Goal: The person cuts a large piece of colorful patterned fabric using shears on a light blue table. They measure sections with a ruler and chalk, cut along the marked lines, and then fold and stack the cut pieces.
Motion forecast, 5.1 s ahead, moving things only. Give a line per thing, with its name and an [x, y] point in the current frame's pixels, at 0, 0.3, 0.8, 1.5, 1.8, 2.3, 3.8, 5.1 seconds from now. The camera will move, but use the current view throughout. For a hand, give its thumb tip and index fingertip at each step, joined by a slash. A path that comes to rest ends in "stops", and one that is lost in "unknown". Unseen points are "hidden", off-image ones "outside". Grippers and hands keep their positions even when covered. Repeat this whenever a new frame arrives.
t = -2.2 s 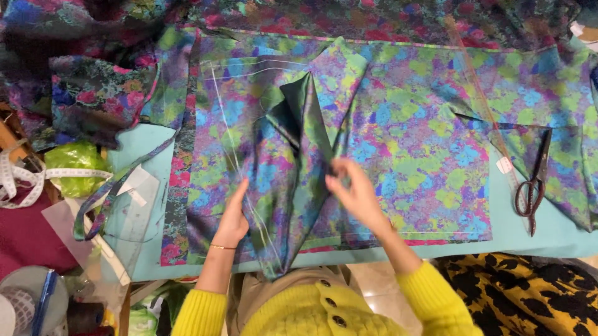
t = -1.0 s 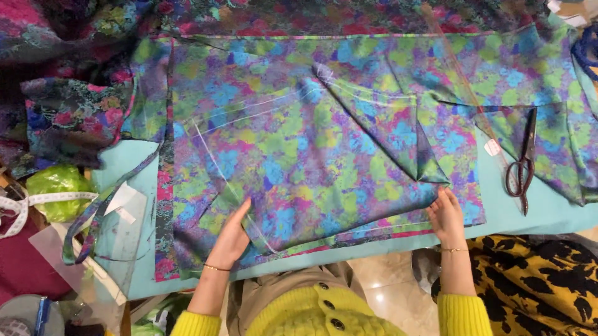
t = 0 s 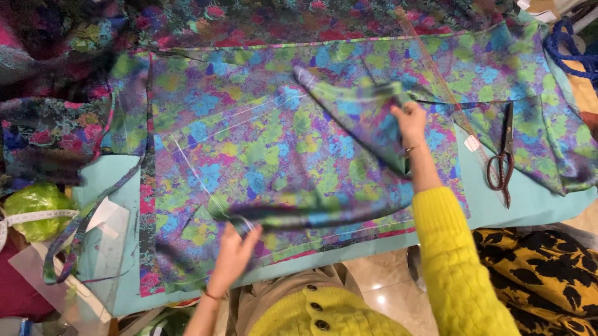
chalk-marked colorful fabric panel: [299, 159] [340, 136] [305, 169] [303, 171] [301, 168] [340, 164] [297, 169] [267, 203]
second colorful fabric panel: [196, 229] [196, 229] [196, 229] [196, 229] [196, 229] [176, 192] [234, 104] [232, 102]
left hand: [257, 230]/[259, 237] [140, 138]/[145, 142] [158, 212]/[151, 200] [167, 223]/[137, 213] [169, 228]/[144, 239] [276, 190]/[266, 163] [269, 178]/[258, 167] [221, 219]/[224, 208]
right hand: [395, 108]/[398, 109] [532, 63]/[539, 60] [457, 196]/[470, 194] [456, 203]/[480, 208] [453, 199]/[464, 208] [455, 200]/[465, 202] [337, 208]/[342, 193] [324, 233]/[326, 216]

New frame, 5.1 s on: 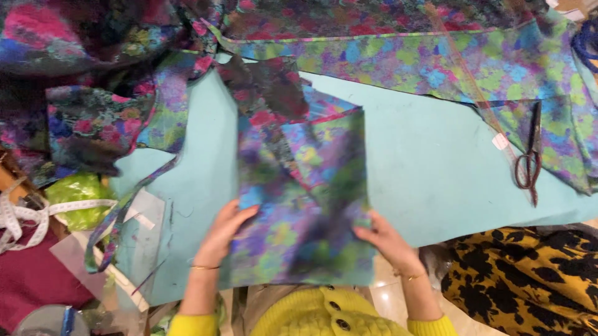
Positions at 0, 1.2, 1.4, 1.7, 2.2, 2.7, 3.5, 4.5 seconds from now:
chalk-marked colorful fabric panel: [301, 196] [298, 185] [297, 184] [300, 184] [300, 183] [299, 178] [299, 175] [284, 173]
second colorful fabric panel: [271, 93] [259, 109] [260, 115] [266, 121] [270, 118] [272, 119] [273, 119] [263, 113]
tailor's shears: [531, 156] [551, 157] [529, 146] [380, 80] [272, 53] [264, 51] [266, 53] [346, 100]
left hand: [257, 210]/[257, 200] [216, 83]/[205, 82] [214, 75]/[206, 73] [211, 79]/[203, 74] [212, 82]/[204, 78] [208, 77]/[202, 74] [206, 76]/[199, 70] [213, 99]/[210, 99]
right hand: [359, 227]/[358, 210] [525, 163]/[528, 167] [511, 130]/[520, 130] [384, 91]/[380, 102] [269, 59]/[279, 71] [261, 55]/[276, 65] [264, 58]/[263, 67] [344, 112]/[342, 100]

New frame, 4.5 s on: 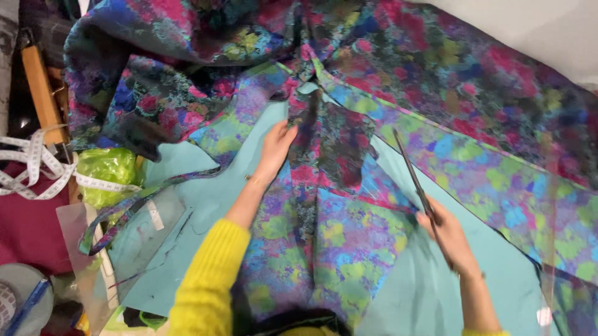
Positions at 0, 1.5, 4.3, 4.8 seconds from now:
chalk-marked colorful fabric panel: [322, 233] [355, 259] outside outside
tailor's shears: [425, 203] [466, 299] stops
left hand: [294, 128]/[289, 121] [324, 276]/[313, 241] unknown
right hand: [417, 213]/[418, 195] [356, 296]/[369, 283] outside outside

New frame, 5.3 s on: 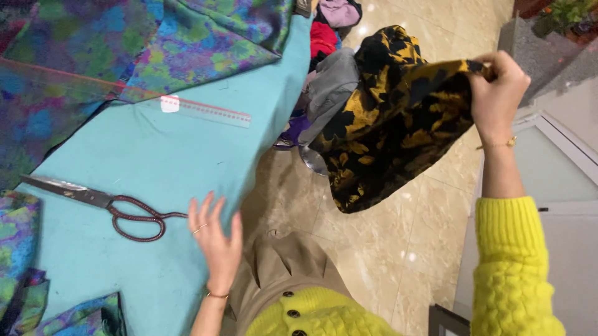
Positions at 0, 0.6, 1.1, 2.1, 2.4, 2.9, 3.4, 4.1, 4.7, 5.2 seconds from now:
chalk-marked colorful fabric panel: [23, 275] [23, 275] [23, 275] outside outside [250, 100] [391, 86] hidden hidden [368, 50]
long clear ruler with red markings: [117, 91] [117, 91] [117, 91] [117, 91] [117, 91] [117, 91] [117, 91] [117, 91] [112, 81] [145, 36]
yellow and black floral cloth: [392, 121] [406, 109] [375, 110] [383, 112] stops
left hand: [236, 215]/[224, 200] [296, 204]/[293, 190] [282, 236]/[277, 223] outside outside [199, 262]/[158, 233] [224, 220]/[217, 204] [130, 290]/[97, 289] outside outside
right hand: [477, 75]/[473, 66] [496, 57]/[495, 47] [405, 97]/[389, 87] [24, 317]/[44, 286] [23, 307]/[18, 320] [296, 136]/[294, 132] [394, 83]/[411, 76] [208, 120]/[193, 93] [195, 110]/[208, 99] [239, 90]/[242, 74]

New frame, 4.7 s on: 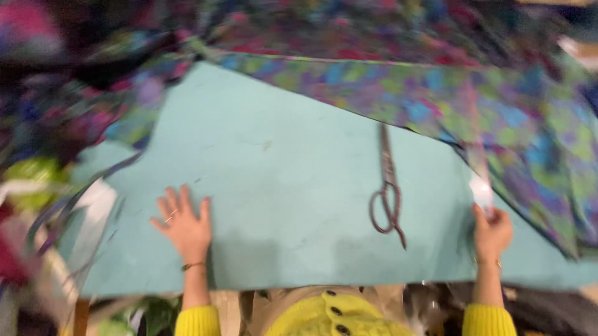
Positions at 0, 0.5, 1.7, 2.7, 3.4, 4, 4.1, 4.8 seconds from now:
large colorful patterned fabric: [355, 61] [355, 61] [417, 62] [352, 63] [358, 62] stops
tailor's shears: [389, 185] [389, 185] [389, 185] [389, 185] [395, 184] [403, 180] [409, 180] [569, 178]
long clear ruler with red markings: [477, 145] [539, 159] [448, 124] outside stops
left hand: [206, 202]/[183, 187] [251, 177]/[230, 167] [426, 166]/[424, 163] [279, 149]/[286, 158] [308, 152]/[308, 163] stops
right hand: [476, 206]/[489, 211] [521, 239]/[539, 236] [482, 204]/[489, 182] [489, 182]/[500, 176] [396, 217]/[399, 192] [416, 216]/[418, 204] [426, 215]/[427, 200] [561, 203]/[579, 203]

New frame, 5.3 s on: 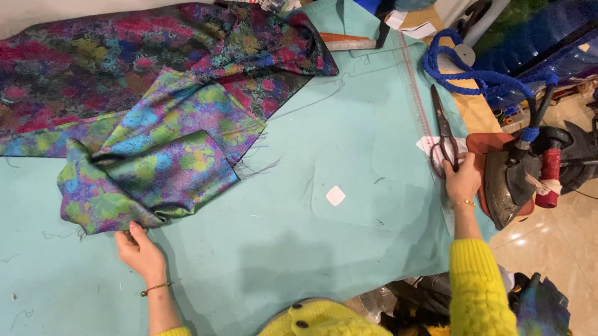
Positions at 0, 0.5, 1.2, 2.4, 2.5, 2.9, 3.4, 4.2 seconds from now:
large colorful patterned fabric: [161, 105] [165, 102] [172, 103] [168, 105] [168, 101] [159, 108] [160, 108] [169, 115]
white tailor's chalk: [335, 195] [335, 195] [328, 196] [468, 159] [465, 155] [467, 159] stops
left hand: [130, 225]/[139, 237] [129, 222]/[135, 238] [128, 220]/[135, 231] [125, 226]/[128, 234] [131, 222]/[124, 228] [132, 226]/[131, 231] [132, 231]/[130, 232] [319, 247]/[325, 237]
right hand: [446, 161]/[460, 158] [338, 191]/[340, 179] [324, 205]/[335, 191] [465, 161]/[476, 156] [453, 161]/[463, 153] [385, 159]/[386, 150] [429, 148]/[431, 144] [343, 230]/[337, 195]

